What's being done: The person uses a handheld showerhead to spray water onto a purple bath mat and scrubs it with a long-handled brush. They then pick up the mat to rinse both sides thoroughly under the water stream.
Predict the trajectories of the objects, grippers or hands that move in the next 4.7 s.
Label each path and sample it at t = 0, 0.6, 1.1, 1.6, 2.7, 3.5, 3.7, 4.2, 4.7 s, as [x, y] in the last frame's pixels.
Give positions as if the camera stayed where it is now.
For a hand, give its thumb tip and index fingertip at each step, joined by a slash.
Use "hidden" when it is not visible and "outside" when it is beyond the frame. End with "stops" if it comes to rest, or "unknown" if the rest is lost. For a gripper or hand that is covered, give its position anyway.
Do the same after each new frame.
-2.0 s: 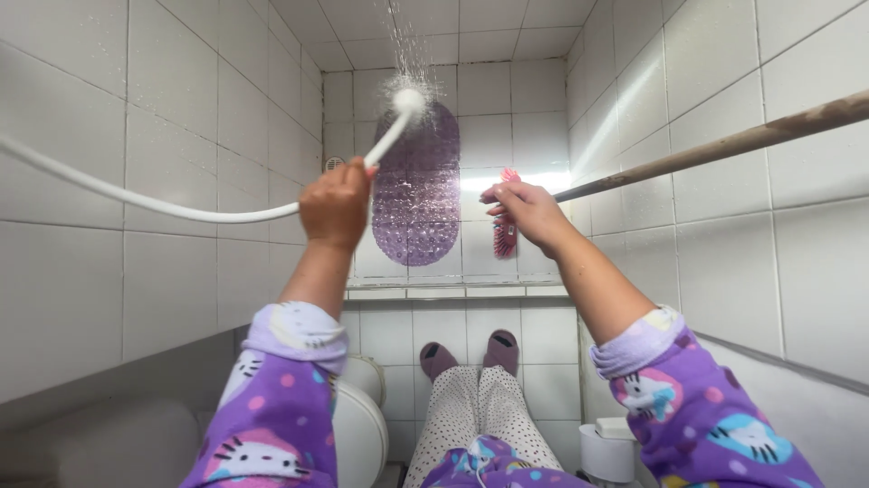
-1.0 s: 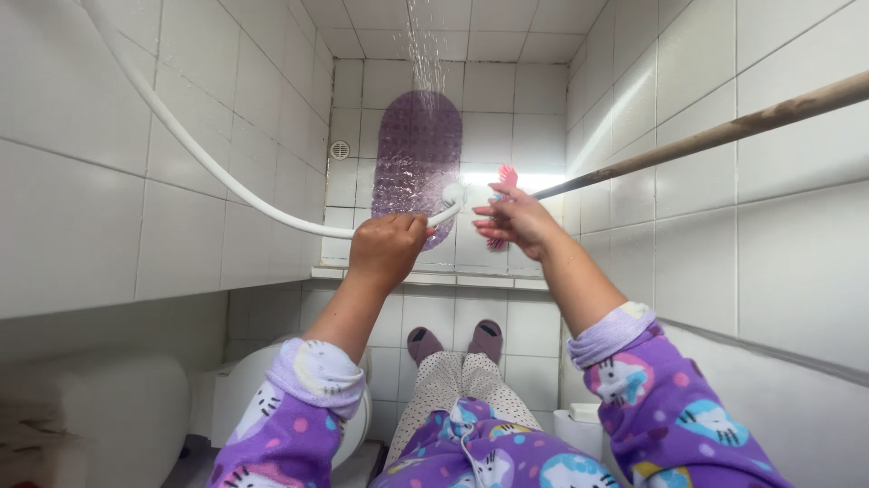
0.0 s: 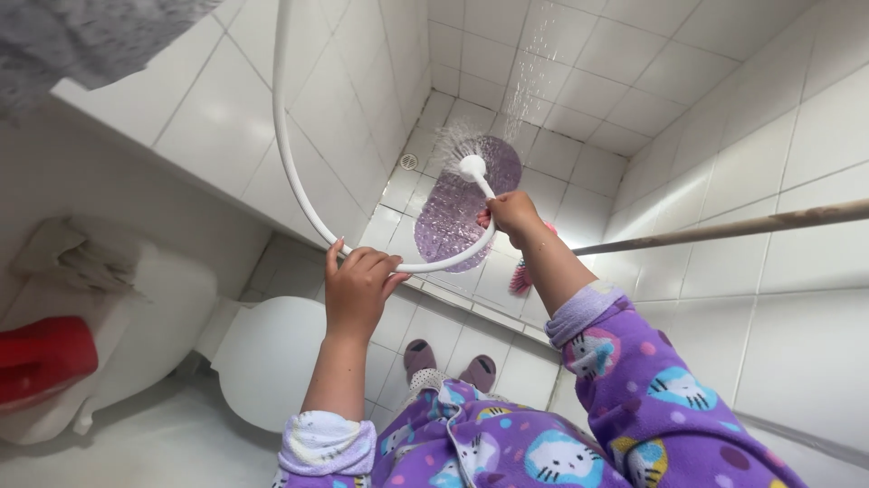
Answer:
white handheld showerhead with hose: [472, 168] [426, 161] [421, 163] [414, 164] [571, 224] [617, 275] [628, 287] [683, 314] [817, 305]
left hand: [407, 275]/[400, 262] [369, 288]/[360, 276] [350, 280]/[340, 266] [338, 270]/[334, 257] [460, 287]/[460, 276] [505, 307]/[507, 298] [517, 311]/[519, 302] [526, 299]/[531, 285] [560, 285]/[564, 280]
right hand: [489, 200]/[484, 207] [450, 193]/[447, 202] [441, 187]/[438, 195] [436, 176]/[436, 187] [558, 240]/[550, 251] [596, 291]/[589, 301] [608, 299]/[599, 306] [645, 319]/[635, 323] [726, 318]/[738, 316]

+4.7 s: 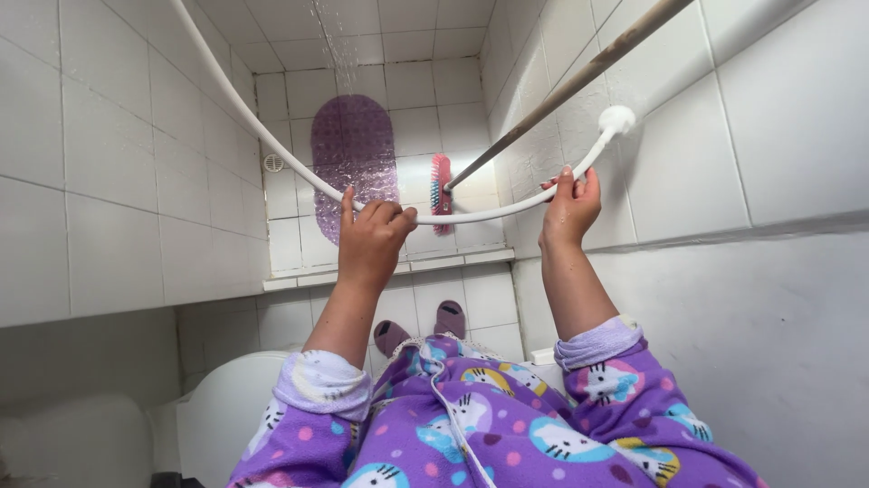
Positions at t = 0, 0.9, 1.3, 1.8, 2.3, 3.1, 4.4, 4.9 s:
white handheld showerhead with hose: [616, 122] [556, 165] [493, 157] [460, 146] [374, 141] [2, 102] [105, 90] [141, 96]
left hand: [412, 224]/[413, 217] [388, 227]/[388, 217] [364, 238]/[360, 225] [353, 249]/[340, 236] [283, 283]/[272, 275] [144, 305]/[134, 296] [143, 284]/[135, 278] [124, 238]/[114, 229]
right hand: [566, 171]/[578, 163] [528, 189]/[530, 190] [490, 177]/[487, 185] [472, 165]/[470, 176] [402, 178]/[407, 188] [145, 137]/[128, 117] [202, 114]/[197, 123] [79, 2]/[69, 3]

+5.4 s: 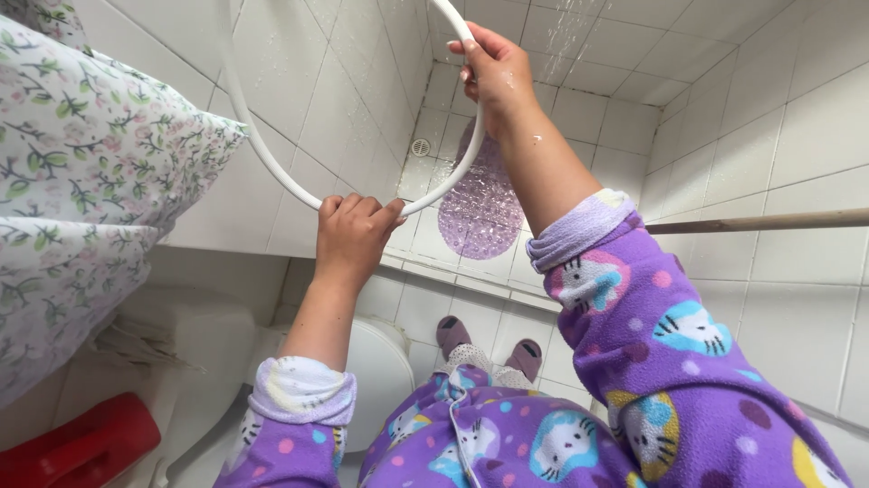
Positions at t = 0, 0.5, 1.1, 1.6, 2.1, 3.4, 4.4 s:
white handheld showerhead with hose: [445, 8] [563, 97] [645, 149] [652, 171] [787, 100] [647, 133] [561, 140]
left hand: [399, 217]/[397, 209] [448, 233]/[449, 224] [472, 243]/[481, 233] [486, 244]/[501, 239] [517, 218]/[534, 206] [460, 200]/[474, 185] outside
right hand: [465, 42]/[458, 23] [566, 133]/[562, 128] [635, 187]/[628, 186] [653, 205]/[645, 206] [776, 150]/[764, 146] [658, 160]/[653, 162] [535, 144]/[534, 146]

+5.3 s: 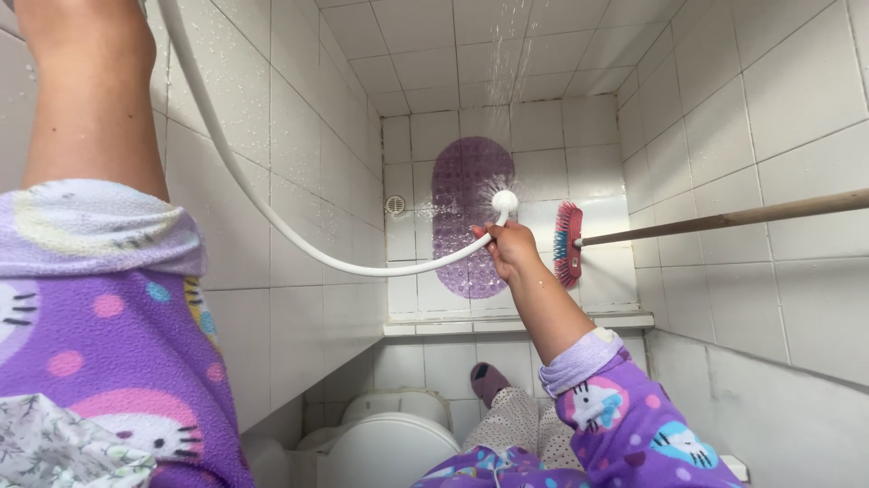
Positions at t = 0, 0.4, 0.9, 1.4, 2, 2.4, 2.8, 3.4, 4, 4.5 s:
white handheld showerhead with hose: [505, 203] [507, 204] [538, 224] [609, 281] [677, 338] [677, 342] [675, 341] [685, 346] [670, 341] [600, 322]
right hand: [490, 224]/[488, 223] [490, 227]/[487, 225] [498, 244]/[527, 223] [532, 275]/[536, 256] [607, 285]/[605, 239] [610, 281]/[600, 244] [614, 283]/[604, 250] [601, 295]/[597, 271] [603, 292]/[603, 280] [588, 284]/[583, 238]

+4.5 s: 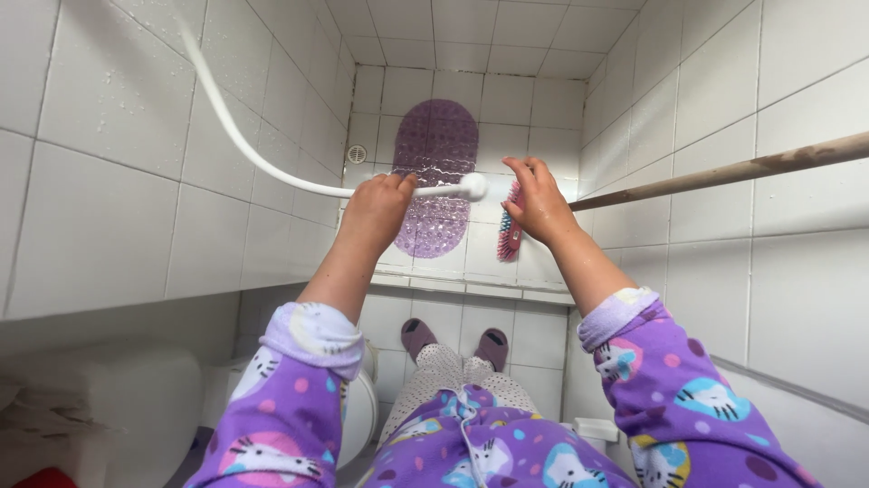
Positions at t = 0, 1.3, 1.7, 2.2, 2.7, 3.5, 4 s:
white handheld showerhead with hose: [472, 187] [459, 39] stops
pink brush with long wooden handle: [649, 190] [671, 183] [675, 164] [692, 188] [694, 211] [653, 196] [653, 196]
left hand: [402, 196]/[411, 180] [456, 174]/[468, 160] [494, 188]/[505, 172] [517, 226]/[528, 207] [539, 252]/[549, 229] [472, 277]/[471, 275] [358, 298]/[350, 293]
right hand: [502, 208]/[503, 161] [725, 162]/[751, 167] [725, 124]/[736, 132] [743, 153]/[754, 161] [723, 188]/[733, 197] [574, 236]/[588, 235] [486, 239]/[489, 215]

